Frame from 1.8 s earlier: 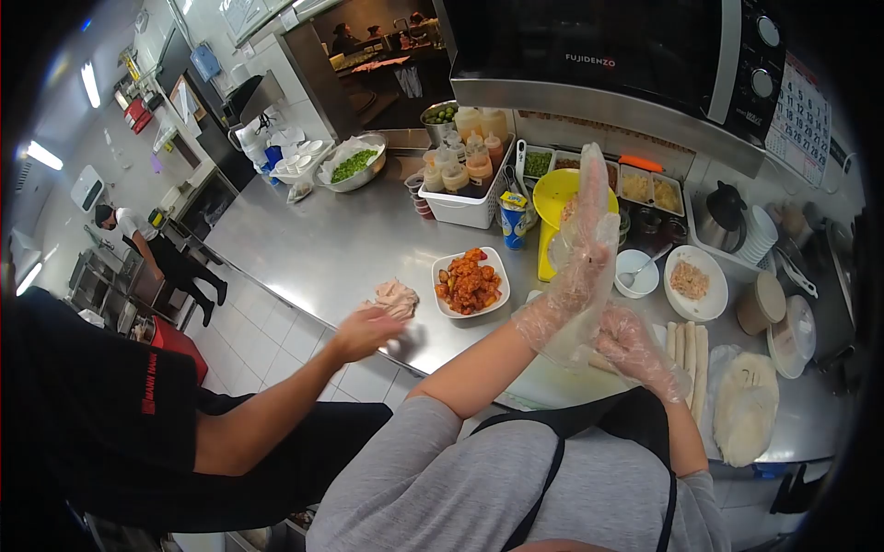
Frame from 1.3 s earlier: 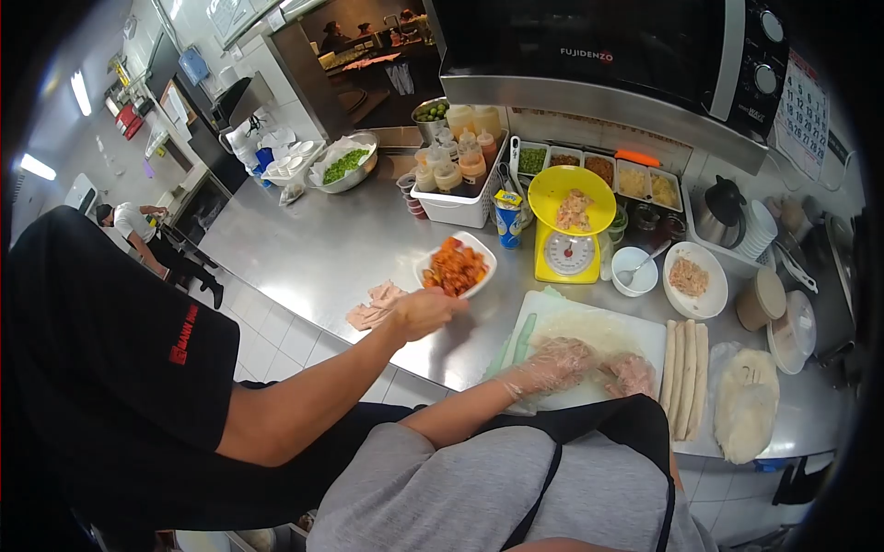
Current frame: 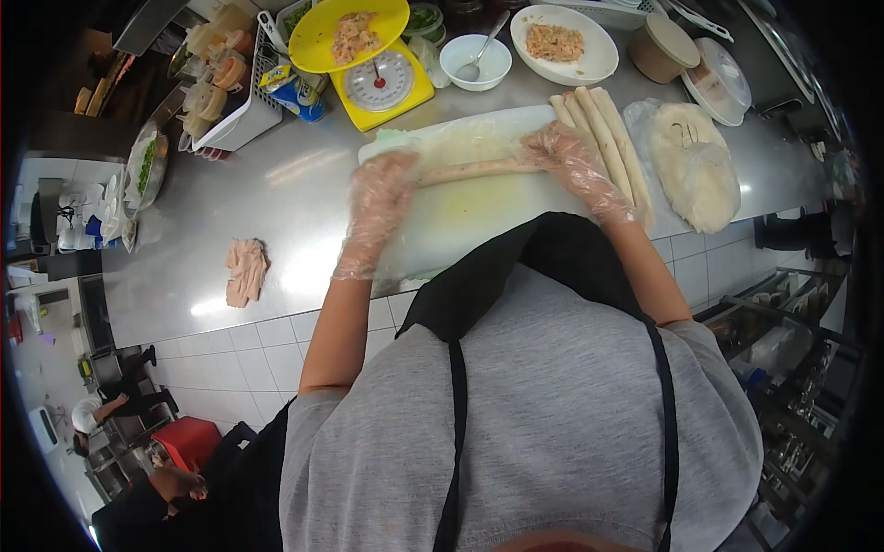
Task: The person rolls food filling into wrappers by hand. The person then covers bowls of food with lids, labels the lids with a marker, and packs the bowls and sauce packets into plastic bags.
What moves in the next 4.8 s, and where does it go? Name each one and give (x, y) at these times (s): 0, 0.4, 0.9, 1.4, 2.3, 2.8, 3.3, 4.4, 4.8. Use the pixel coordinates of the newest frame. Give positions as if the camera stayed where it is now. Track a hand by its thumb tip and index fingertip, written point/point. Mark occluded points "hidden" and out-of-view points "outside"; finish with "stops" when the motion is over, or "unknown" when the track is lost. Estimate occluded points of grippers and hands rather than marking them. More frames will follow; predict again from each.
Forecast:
long filled spring roll: (472, 170) (459, 170) (464, 166) (475, 155) (456, 144) (459, 138) (463, 128) (474, 168) (468, 169)
left hand: (414, 184)/(412, 161) (431, 192)/(443, 168) (393, 191)/(399, 174) (428, 183)/(440, 160) (396, 157)/(394, 144) (413, 155)/(416, 139) (441, 139)/(443, 123) (460, 185)/(464, 159) (397, 203)/(406, 175)
right hand: (536, 154)/(532, 146) (498, 178)/(486, 167) (545, 164)/(534, 154) (518, 150)/(508, 139) (516, 137)/(512, 129) (503, 139)/(500, 122) (486, 125)/(483, 119) (499, 172)/(493, 156) (538, 165)/(533, 144)

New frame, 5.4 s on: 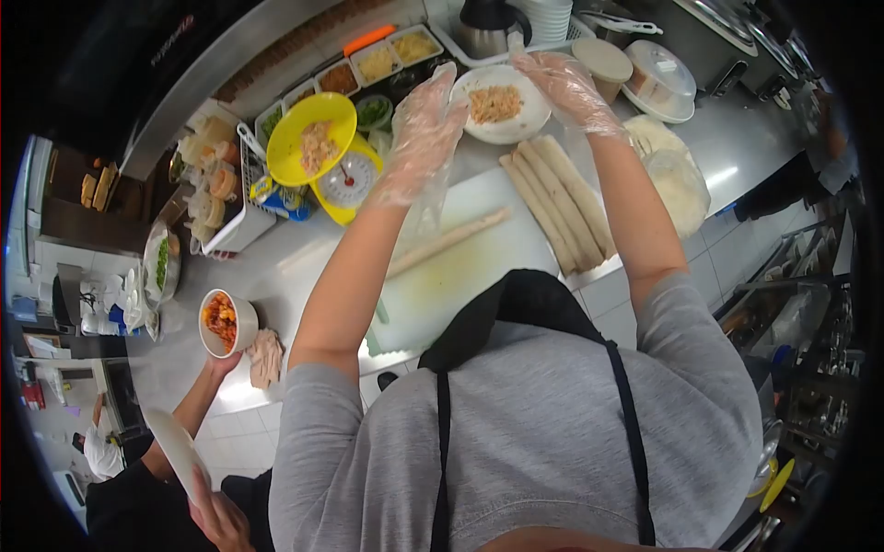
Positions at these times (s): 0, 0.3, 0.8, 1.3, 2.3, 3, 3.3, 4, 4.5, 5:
paper bowl of orange-red food: (226, 323) (226, 323) (226, 323) (226, 323) (226, 323) (246, 296) (243, 298) (213, 149) (249, 97) (264, 91)
left hand: (467, 108)/(448, 69) (492, 70)/(484, 64) (501, 126)/(501, 117) (479, 72)/(491, 86) (323, 246)/(333, 238) (231, 307)/(253, 313) (221, 315)/(245, 312) (184, 170)/(208, 165) (239, 103)/(235, 97) (267, 89)/(256, 99)
right hand: (514, 66)/(530, 62) (494, 56)/(507, 63) (505, 118)/(500, 109) (501, 96)/(503, 82) (539, 125)/(535, 116) (377, 61)/(384, 50) (347, 89)/(341, 79) (331, 54)/(339, 57) (362, 53)/(362, 63) (293, 30)/(293, 35)

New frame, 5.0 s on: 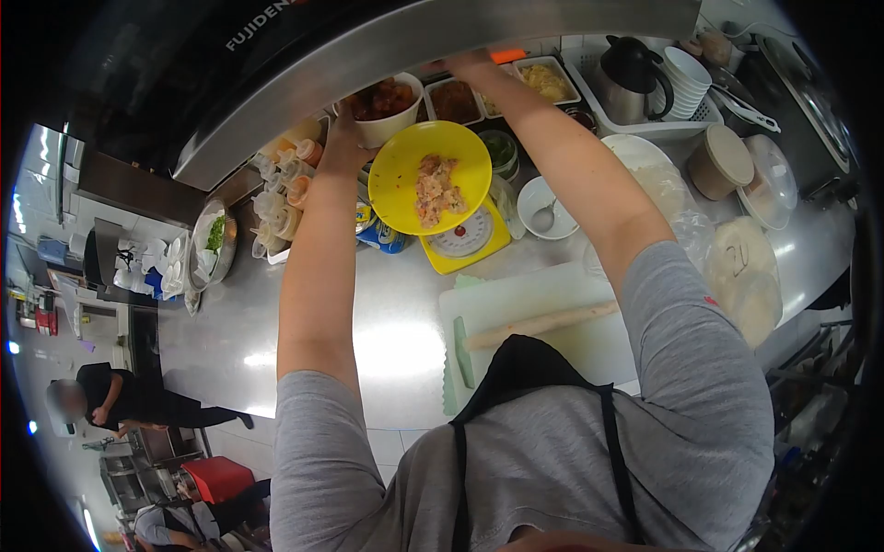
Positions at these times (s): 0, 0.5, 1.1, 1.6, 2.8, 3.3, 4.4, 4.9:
paper bowl of orange-red food: (383, 108) (379, 107) (383, 109) (370, 109) (514, 83) (512, 86) (500, 77) (511, 122)
small condiment spoon: hidden hidden hidden hidden (607, 116) (608, 116) (630, 72) hidden
left hand: (382, 100)/(359, 103) (337, 91)/(352, 100) (344, 99)/(369, 106) (387, 115)/(345, 103) (484, 68)/(497, 82) (484, 70)/(492, 86) (469, 66)/(482, 77) (451, 141)/(475, 145)
right hand: (424, 33)/(421, 39) (464, 84)/(472, 83) (453, 45)/(448, 48) (446, 66)/(450, 58) (614, 113)/(612, 104) (624, 108)/(624, 106) (651, 73)/(645, 70) (594, 122)/(603, 94)

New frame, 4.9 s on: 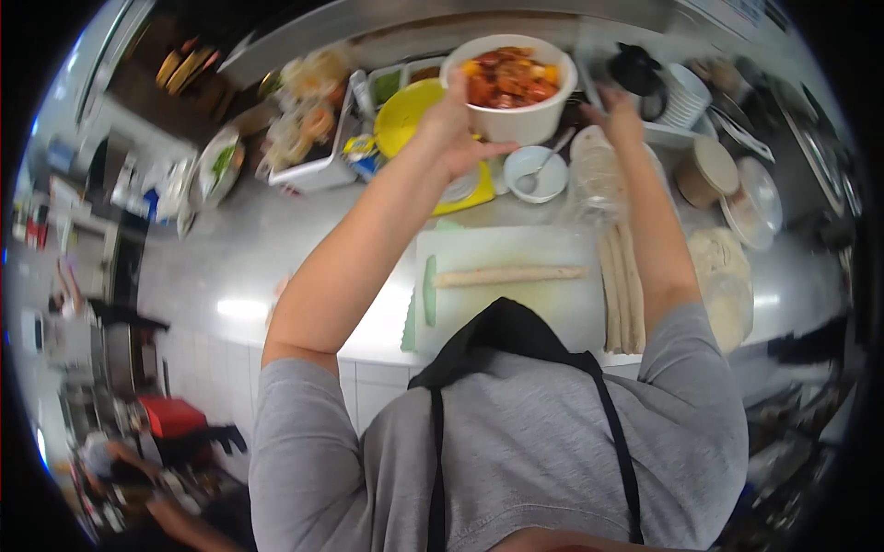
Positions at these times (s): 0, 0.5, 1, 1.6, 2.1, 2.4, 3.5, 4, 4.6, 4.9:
paper bowl of orange-red food: (510, 86) (293, 287) (220, 301) (210, 290) stops
crumpled pink cloth: hidden (260, 334) (266, 320) (256, 272) (267, 260) stops
clear round plastic lid: hidden hidden hidden hidden hidden hidden hidden hidden (253, 367) (235, 353)
left hand: (454, 74)/(474, 90) (258, 314)/(281, 304) (203, 320)/(216, 316) (181, 322)/(198, 320) (276, 423)/(284, 428) (255, 422)/(261, 424) (231, 318)/(241, 319) (236, 329)/(244, 331) (202, 346)/(213, 345) (175, 295)/(188, 285)
right hand: (587, 105)/(600, 85) (610, 115)/(614, 87) (287, 330)/(274, 321) (244, 300)/(237, 288) (236, 369)/(232, 364) (230, 332)/(229, 320) unknown

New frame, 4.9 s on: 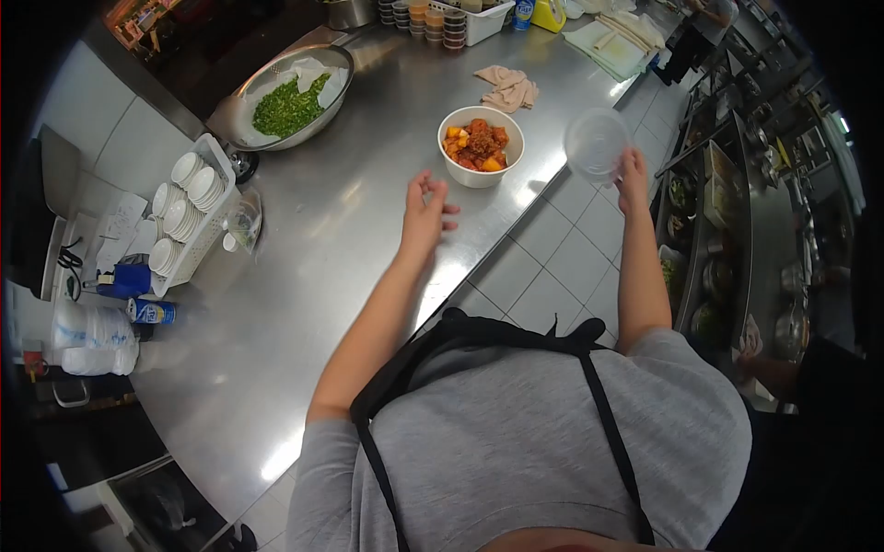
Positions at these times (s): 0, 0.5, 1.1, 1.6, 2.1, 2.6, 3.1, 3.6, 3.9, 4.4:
paper bowl of orange-red food: (481, 145) (469, 150) (336, 271) (317, 287) (306, 295) (245, 328) stops
crumpled pink cloth: (507, 88) (507, 88) (348, 219) (319, 263) (295, 288) (271, 299) stops
clear round plastic lid: (597, 144) (537, 138) (413, 219) (369, 201) (373, 189) (392, 208) (317, 282) (339, 333) (327, 346) (325, 344)
left hand: (444, 183)/(432, 175) (431, 162)/(428, 166) (310, 303)/(310, 303) (287, 289)/(287, 275) (287, 293)/(285, 277) (261, 303)/(237, 294) (304, 307)/(289, 297) (302, 316)/(278, 284) (294, 331)/(295, 310) (296, 337)/(294, 317)
right hand: (631, 149)/(622, 149) (523, 103)/(527, 98) (354, 208)/(354, 201) (320, 226)/(317, 225) (331, 226)/(322, 221) (337, 159)/(354, 168) (361, 240)/(360, 239) (337, 272)/(316, 263) (322, 295)/(297, 294) (323, 297)/(300, 297)

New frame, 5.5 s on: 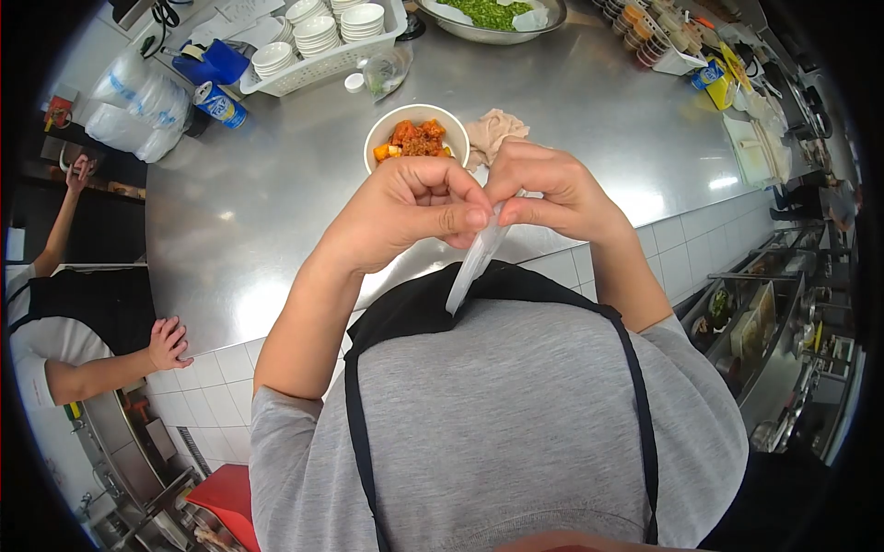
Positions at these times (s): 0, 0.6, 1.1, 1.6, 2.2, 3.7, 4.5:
clear round plastic lid: (478, 254) (482, 242) (474, 250) (469, 255) (467, 257) (485, 221) (487, 216)
left hand: (488, 216)/(484, 212) (484, 239)/(480, 211) (470, 240)/(474, 219) (465, 237)/(471, 228) (463, 242)/(467, 234) (480, 244)/(484, 212) (481, 247)/(483, 216)
right hand: (498, 228)/(490, 209) (494, 219)/(481, 208) (489, 228)/(475, 224) (490, 235)/(476, 230) (489, 237)/(477, 235) (489, 238)/(483, 226) (490, 239)/(476, 226)

